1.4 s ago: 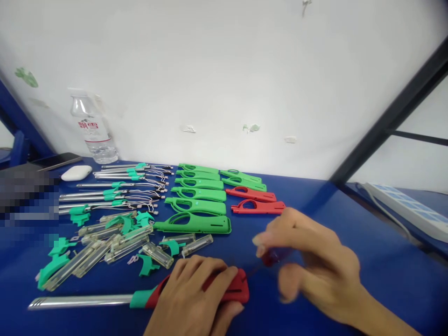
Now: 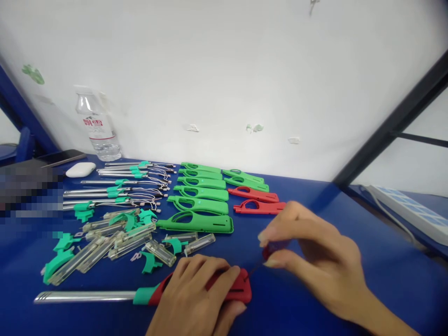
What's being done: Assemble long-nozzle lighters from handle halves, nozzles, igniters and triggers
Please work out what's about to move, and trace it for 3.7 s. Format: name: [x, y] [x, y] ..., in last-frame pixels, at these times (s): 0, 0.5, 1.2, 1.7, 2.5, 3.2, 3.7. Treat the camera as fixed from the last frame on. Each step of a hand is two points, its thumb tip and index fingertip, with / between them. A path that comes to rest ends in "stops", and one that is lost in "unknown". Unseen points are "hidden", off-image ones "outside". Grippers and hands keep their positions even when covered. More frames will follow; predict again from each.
purple-handled screwdriver: [267, 253] [265, 252] [267, 255] [262, 260] [264, 263] [264, 256] [256, 226]
right hand: [263, 257]/[256, 236] [262, 255]/[252, 230] [261, 262]/[256, 235] [264, 268]/[250, 240] [260, 269]/[254, 258] [260, 248]/[264, 254] [254, 217]/[263, 217]

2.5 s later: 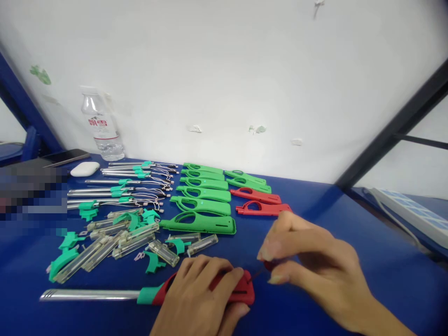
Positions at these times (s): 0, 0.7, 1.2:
purple-handled screwdriver: [270, 264] [269, 257] [260, 227]
right hand: [265, 270]/[260, 259] [265, 249]/[269, 255] [258, 218]/[267, 218]

